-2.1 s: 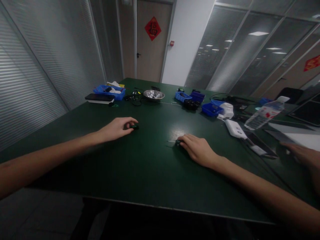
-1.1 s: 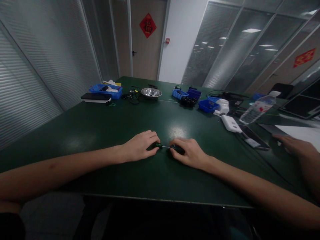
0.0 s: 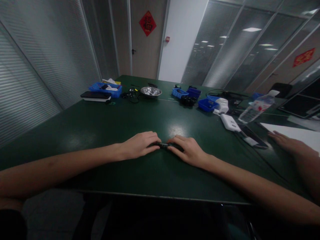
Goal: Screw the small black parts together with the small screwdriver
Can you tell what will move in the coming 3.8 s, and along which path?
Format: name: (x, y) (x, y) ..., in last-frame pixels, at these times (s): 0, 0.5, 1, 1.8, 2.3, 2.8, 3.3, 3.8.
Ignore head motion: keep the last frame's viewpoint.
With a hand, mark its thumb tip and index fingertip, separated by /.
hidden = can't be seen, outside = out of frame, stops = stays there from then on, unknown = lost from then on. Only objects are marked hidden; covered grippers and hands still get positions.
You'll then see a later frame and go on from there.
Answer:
small black plastic part: (159, 145) (159, 145) (158, 143) (110, 118) (90, 108) (89, 108) (89, 107) (134, 122)

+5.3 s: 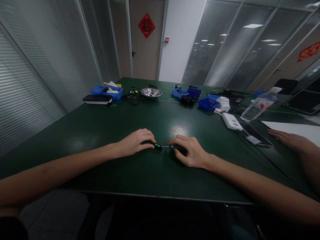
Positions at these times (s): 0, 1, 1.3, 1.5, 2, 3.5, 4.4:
right hand: (176, 151)/(170, 146) (172, 151)/(164, 145) (171, 152)/(162, 144) (173, 152)/(161, 145) (171, 153)/(164, 146) (173, 148)/(170, 143) (172, 148)/(168, 142)

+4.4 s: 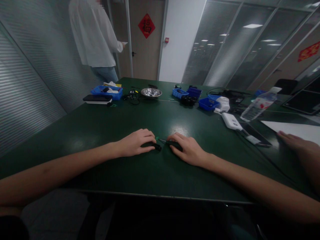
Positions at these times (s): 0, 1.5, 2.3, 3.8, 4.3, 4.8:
small black plastic part: (157, 147) (157, 146) (157, 147) (148, 136) (127, 117) (107, 108)
left hand: (153, 149)/(157, 146) (154, 149)/(160, 141) (153, 150)/(162, 146) (147, 138)/(151, 137) (127, 119)/(129, 117) (108, 110)/(109, 108)

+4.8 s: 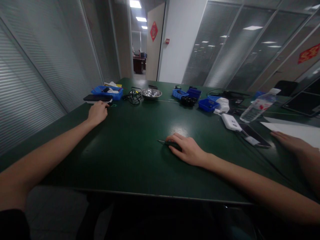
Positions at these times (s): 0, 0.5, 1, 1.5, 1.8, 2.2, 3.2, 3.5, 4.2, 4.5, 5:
small black plastic part: (106, 107) (107, 106) (107, 106) (107, 106) (107, 105) (108, 106) (115, 110) (132, 116) (153, 145) stops
left hand: (107, 109)/(109, 107) (107, 109)/(109, 107) (107, 108)/(109, 107) (107, 108)/(108, 106) (108, 108)/(108, 107) (108, 108)/(109, 108) (114, 111)/(118, 110) (128, 118)/(133, 119) (143, 146)/(148, 153) (143, 146)/(148, 152) (141, 144)/(146, 152)

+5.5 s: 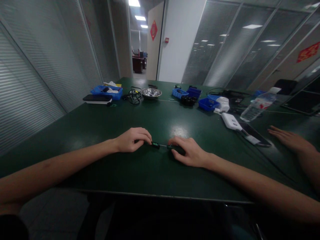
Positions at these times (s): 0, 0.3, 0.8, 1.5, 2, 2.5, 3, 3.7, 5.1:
left hand: (144, 141)/(152, 145) (145, 141)/(153, 145) (144, 141)/(153, 145) (144, 141)/(153, 146) (145, 141)/(153, 146) (145, 141)/(153, 146) (144, 142)/(153, 146) (144, 142)/(153, 146) (150, 155)/(159, 153)

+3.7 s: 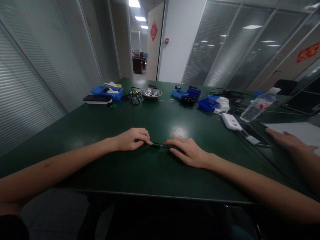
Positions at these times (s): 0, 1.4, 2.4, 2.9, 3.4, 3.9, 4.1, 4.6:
small black plastic part: (156, 145) (151, 150) (137, 127) (112, 111) (111, 107) (112, 108) stops
left hand: (144, 142)/(152, 146) (150, 155)/(158, 153) (138, 130)/(140, 129) (115, 114)/(114, 113) (113, 106)/(113, 104) (114, 107)/(113, 106) stops
right hand: (172, 151)/(165, 145) (172, 153)/(167, 148) (174, 153)/(168, 148) (175, 153)/(169, 148) stops

